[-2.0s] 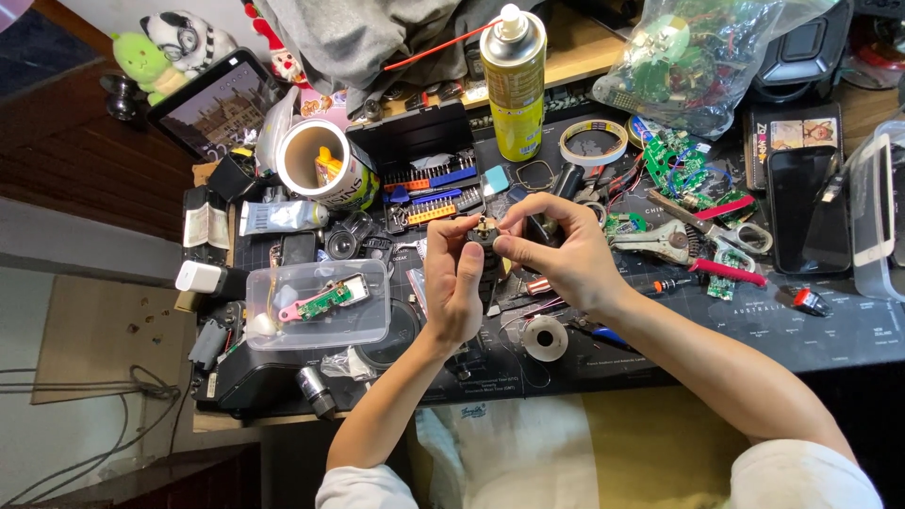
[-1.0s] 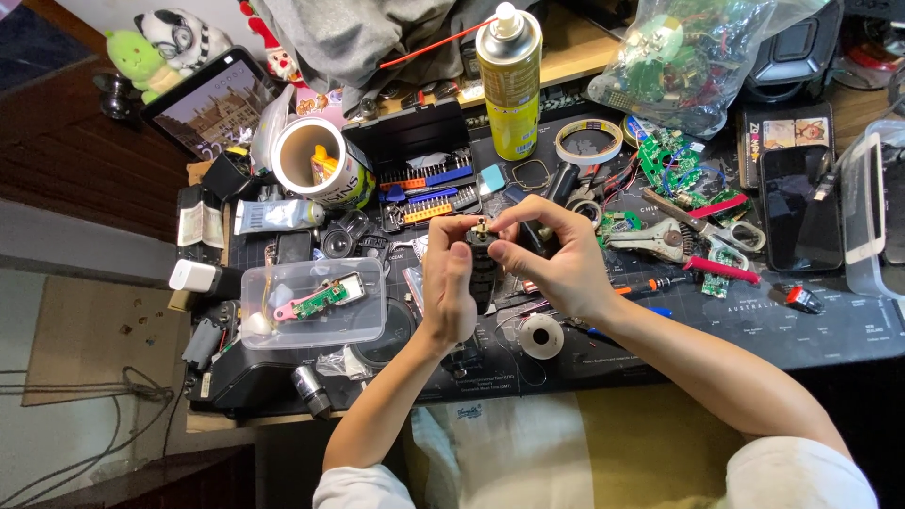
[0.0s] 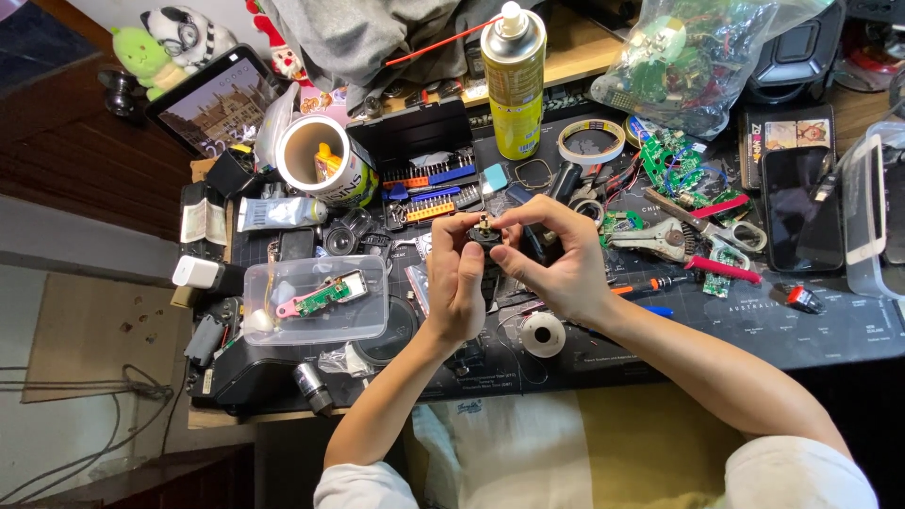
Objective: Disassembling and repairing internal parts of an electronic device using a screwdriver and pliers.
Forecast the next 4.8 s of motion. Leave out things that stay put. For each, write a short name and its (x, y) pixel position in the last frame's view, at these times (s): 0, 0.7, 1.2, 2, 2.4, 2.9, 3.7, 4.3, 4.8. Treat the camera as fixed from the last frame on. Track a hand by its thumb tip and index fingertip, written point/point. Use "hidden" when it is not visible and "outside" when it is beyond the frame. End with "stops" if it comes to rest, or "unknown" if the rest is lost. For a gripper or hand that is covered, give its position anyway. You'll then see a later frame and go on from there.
left hand: (473, 246)/(481, 220) (475, 245)/(480, 221) (465, 242)/(477, 221) (462, 235)/(481, 222) (511, 265)/(492, 226) (482, 249)/(486, 223) (472, 239)/(484, 222) (480, 242)/(487, 225) (475, 247)/(486, 229)

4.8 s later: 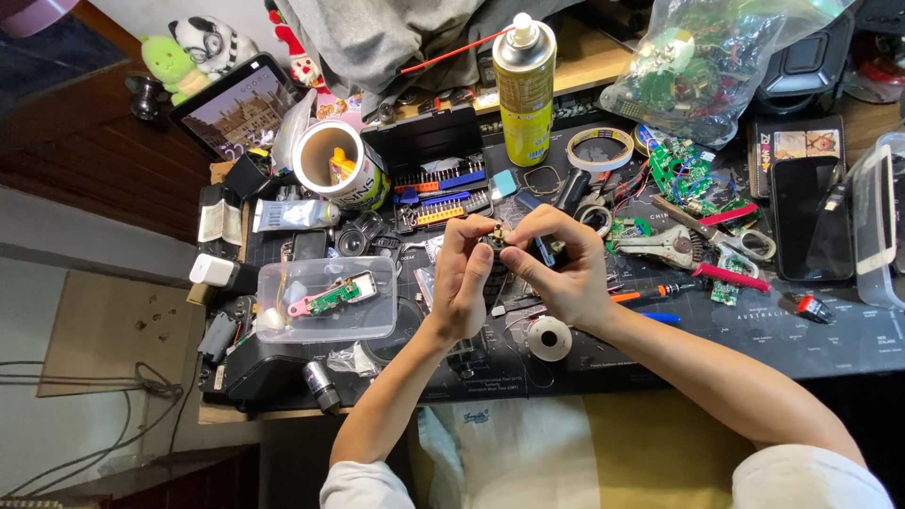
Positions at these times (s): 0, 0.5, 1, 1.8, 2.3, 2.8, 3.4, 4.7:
left hand: (481, 249)/(493, 231) (490, 244)/(495, 227) (479, 242)/(490, 226) (475, 237)/(491, 224) (498, 247)/(503, 229) (477, 242)/(495, 225) (478, 233)/(489, 221) (471, 232)/(479, 224)

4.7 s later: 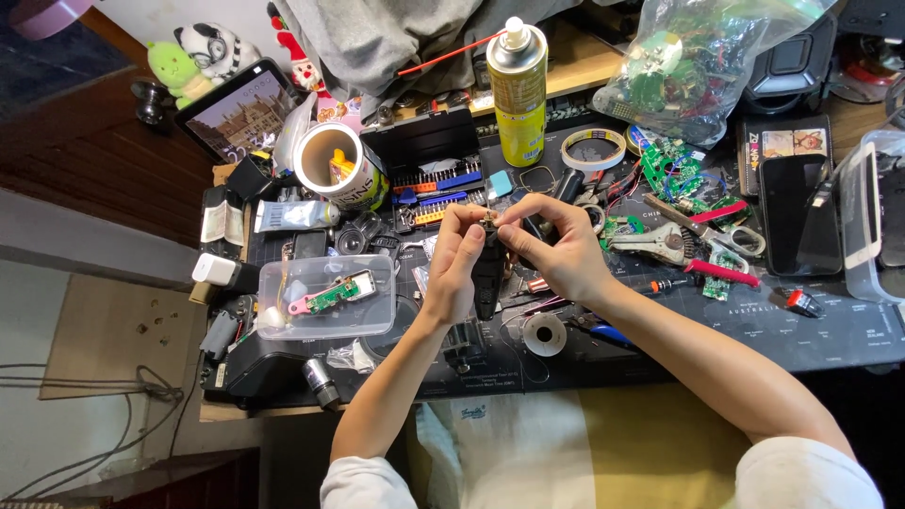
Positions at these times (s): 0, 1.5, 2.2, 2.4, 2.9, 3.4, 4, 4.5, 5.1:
black hair trimmer body: (488, 269) (493, 264) (493, 267) (491, 268) (486, 261) (487, 258) (496, 253) (491, 256) (497, 238)
black trimmer head cover: (536, 229) (536, 236) (537, 236) (535, 233) (532, 244) (563, 168) (547, 177) (537, 187) (561, 159)
left hand: (468, 227)/(476, 219) (480, 225)/(495, 218) (486, 232)/(491, 219) (490, 229)/(497, 217) (472, 222)/(493, 212) (482, 233)/(491, 202) (493, 229)/(501, 180) (469, 222)/(504, 182) (526, 273)/(500, 210)
right hand: (497, 227)/(498, 222) (496, 233)/(502, 223) (500, 233)/(503, 225) (499, 230)/(502, 223) (513, 214)/(503, 212) (573, 168)/(571, 128) (552, 183)/(557, 131) (565, 194)/(541, 135) (603, 132)/(568, 119)

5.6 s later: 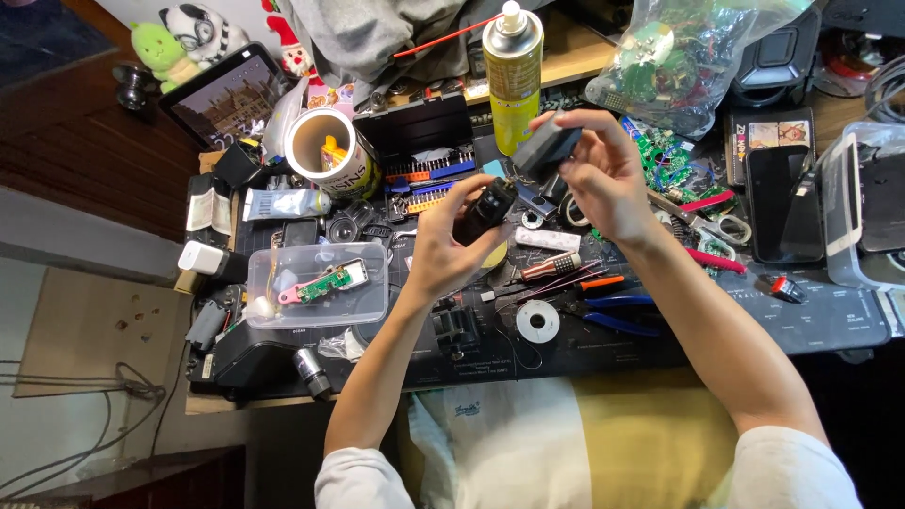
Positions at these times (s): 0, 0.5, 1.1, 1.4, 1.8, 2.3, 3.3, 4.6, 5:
black hair trimmer body: (488, 209) (482, 215) (476, 219) (479, 216) (482, 219) (473, 218) (508, 253) (306, 429) (349, 408)
black trimmer head cover: (546, 148) (524, 172) (515, 184) (522, 188) (522, 201) (516, 206) (540, 237) (306, 410) (341, 396)
left hand: (511, 227)/(496, 175) (511, 226)/(500, 179) (510, 225)/(487, 187) (505, 226)/(484, 189) (503, 233)/(488, 196) (499, 233)/(479, 186) (522, 270)/(512, 238) (294, 429)/(338, 407) (336, 410)/(369, 398)
right hand: (560, 170)/(561, 120) (546, 186)/(542, 153) (523, 203)/(520, 143) (515, 204)/(524, 155) (505, 228)/(498, 183) (500, 232)/(499, 187) (572, 177)/(555, 215) (465, 164)/(473, 178) (565, 242)/(557, 230)

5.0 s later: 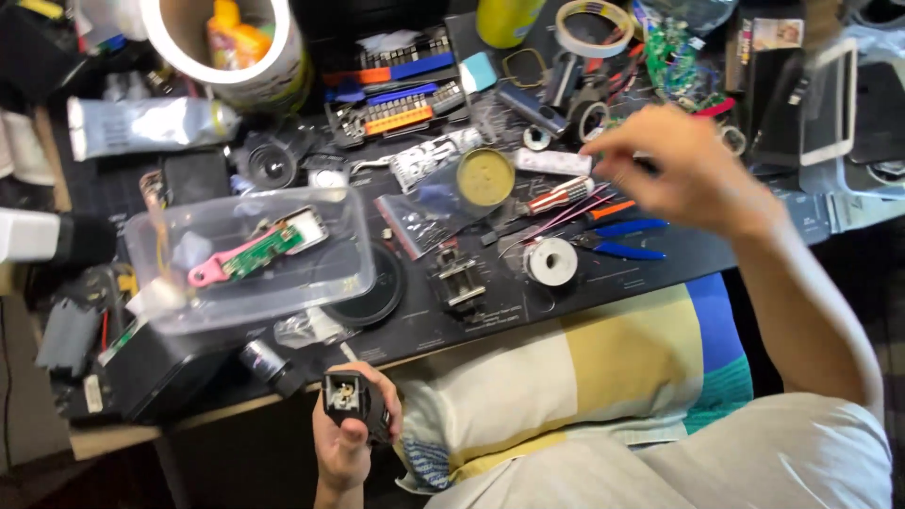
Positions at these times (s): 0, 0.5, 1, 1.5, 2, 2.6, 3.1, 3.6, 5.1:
black hair trimmer body: (362, 409) (389, 394) (378, 393) (350, 405) (311, 415) (461, 342) (579, 315) (613, 297) (515, 143)
black trimmer head cover: (346, 396) (387, 377) (385, 377) (361, 383) (304, 400) (471, 336) (527, 264) (559, 249) (484, 43)
orange and black screwdriver: (615, 209) (615, 209) (612, 171) (315, 232) (323, 232) (600, 216) outside outside (827, 38)
left hand: (356, 422)/(376, 384) (423, 399)/(385, 361) (402, 404)/(388, 342) (369, 414)/(365, 358) (359, 408)/(327, 378) (512, 318)/(471, 291) (606, 283)/(545, 236) (636, 261)/(563, 210) (484, 106)/(546, 98)
right hand: (597, 168)/(588, 153) (628, 207)/(623, 183) (590, 187)/(593, 178) (341, 247)/(295, 213) (346, 258)/(310, 205) (564, 258)/(628, 125) (762, 279)/outside (781, 278)/outside (745, 87)/outside

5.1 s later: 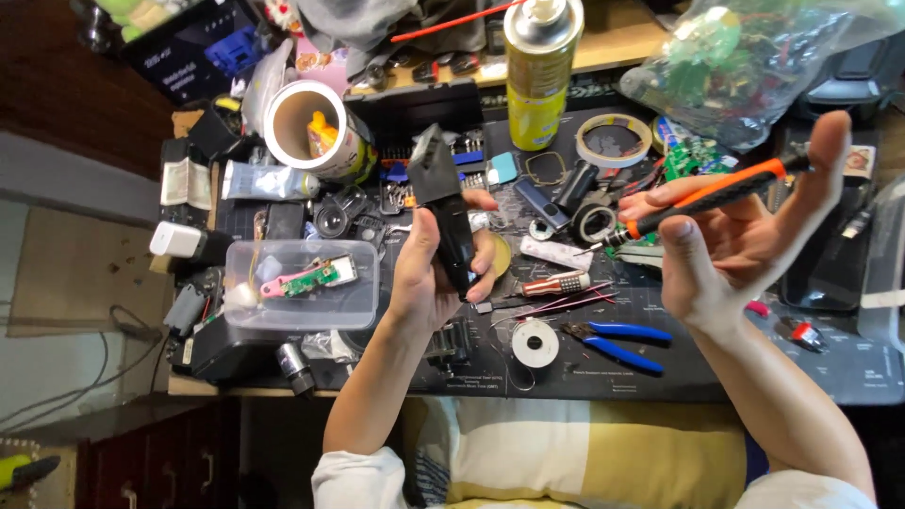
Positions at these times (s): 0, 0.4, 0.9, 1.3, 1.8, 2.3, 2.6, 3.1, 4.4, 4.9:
black hair trimmer body: (452, 240) (435, 243) (498, 298) (506, 309) (511, 311) (511, 312) (507, 308) (507, 309) (512, 307) (506, 314)
black trimmer head cover: (433, 168) (429, 193) (534, 292) (548, 313) stops
orange and black screwdriver: (700, 201) (686, 206) (742, 342) (706, 287) (654, 291) (656, 292) (656, 293) (659, 291) (659, 294) (663, 311)
left hand: (424, 212)/(489, 209) (479, 249)/(470, 210) (531, 341)/(523, 271) (528, 326)/(555, 295) (529, 329)/(559, 300) (531, 331)/(561, 302) (530, 330)/(558, 302) (528, 332)/(558, 298) (528, 328)/(559, 282) (525, 336)/(555, 289)
right hand: (663, 225)/(827, 145) (658, 223)/(801, 146) (679, 355)/(680, 315) (828, 256)/(646, 298) (725, 273)/(594, 296) (737, 276)/(589, 297) (735, 277)/(584, 299) (737, 286)/(608, 286) (611, 318)/(735, 278) (626, 330)/(776, 275)

